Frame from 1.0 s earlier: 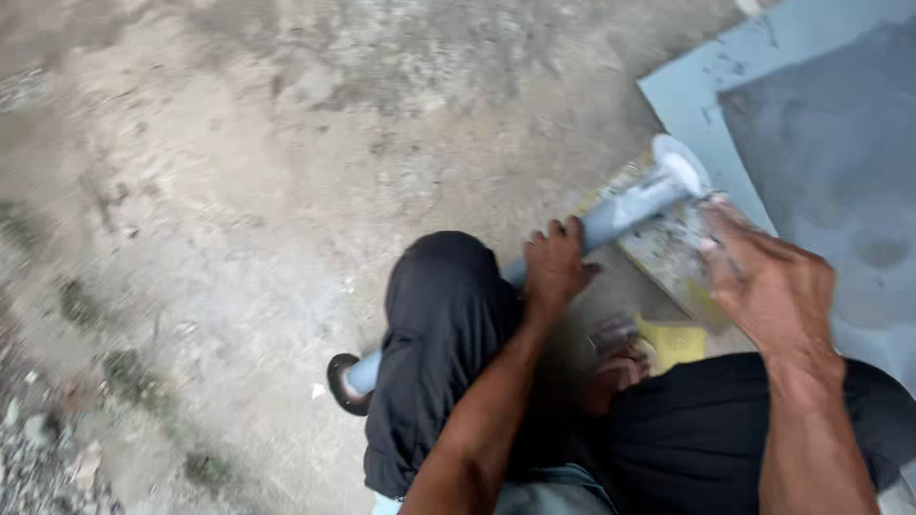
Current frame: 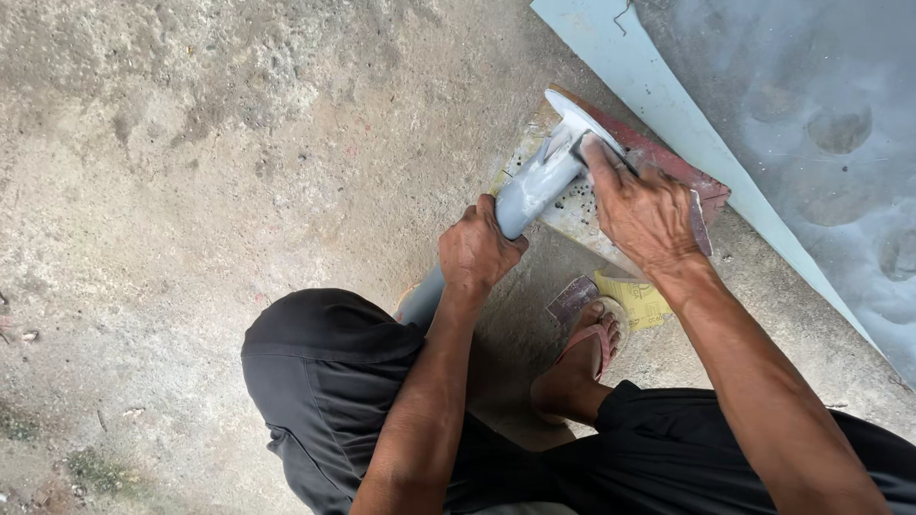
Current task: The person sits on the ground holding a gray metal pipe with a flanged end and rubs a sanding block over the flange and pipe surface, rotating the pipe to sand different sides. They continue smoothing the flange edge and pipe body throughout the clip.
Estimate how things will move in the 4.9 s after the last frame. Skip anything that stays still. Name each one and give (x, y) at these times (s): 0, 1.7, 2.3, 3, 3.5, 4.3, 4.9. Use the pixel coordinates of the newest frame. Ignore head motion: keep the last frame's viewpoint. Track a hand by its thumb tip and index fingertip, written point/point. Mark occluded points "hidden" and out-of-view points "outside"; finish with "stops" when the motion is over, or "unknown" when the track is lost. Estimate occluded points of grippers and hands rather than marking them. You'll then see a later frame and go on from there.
gray metal pipe with flanged ends: (484, 233) (457, 260) (484, 241) (486, 239) (481, 241) (479, 240) (475, 248)
dark sanding block: (598, 153) hidden (608, 205) (601, 165) (578, 143) (595, 155) (581, 153)
right hand: (591, 174)/(584, 138) (578, 145)/(582, 132) (617, 231)/(622, 188) (588, 188)/(581, 140) (572, 173)/(577, 127) (584, 182)/(579, 125) (577, 190)/(582, 140)

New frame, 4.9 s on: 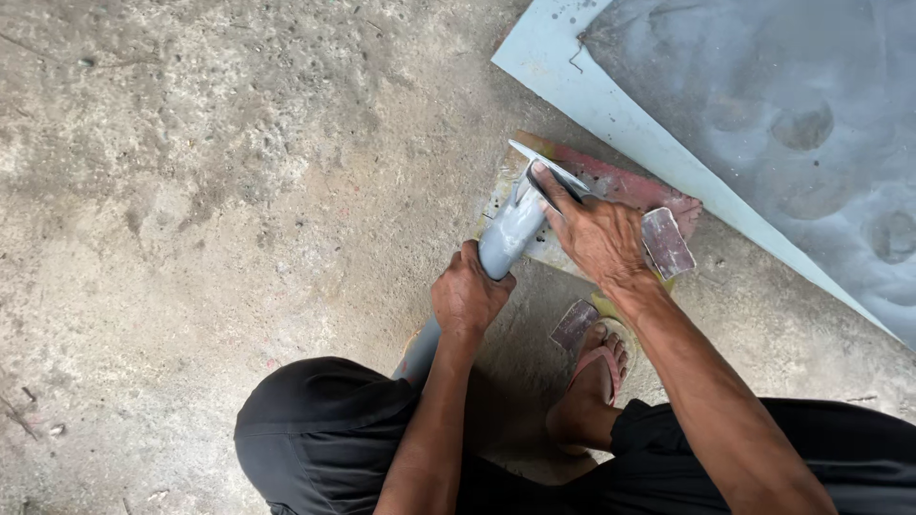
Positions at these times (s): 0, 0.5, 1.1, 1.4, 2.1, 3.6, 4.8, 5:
dark sanding block: (554, 186) (557, 186) (553, 185) (556, 190) (550, 189) (599, 247) (583, 219) (577, 215)
left hand: (508, 280)/(478, 255) (509, 279)/(478, 251) (506, 280)/(476, 255) (507, 278)/(476, 254) (505, 281)/(478, 255) (516, 298)/(501, 259) (511, 283)/(484, 251) (508, 283)/(478, 249)
right hand: (556, 220)/(552, 174) (559, 217)/(554, 175) (553, 214)/(547, 172) (554, 217)/(548, 173) (549, 217)/(550, 169) (598, 273)/(589, 230) (575, 245)/(574, 199) (568, 241)/(568, 196)

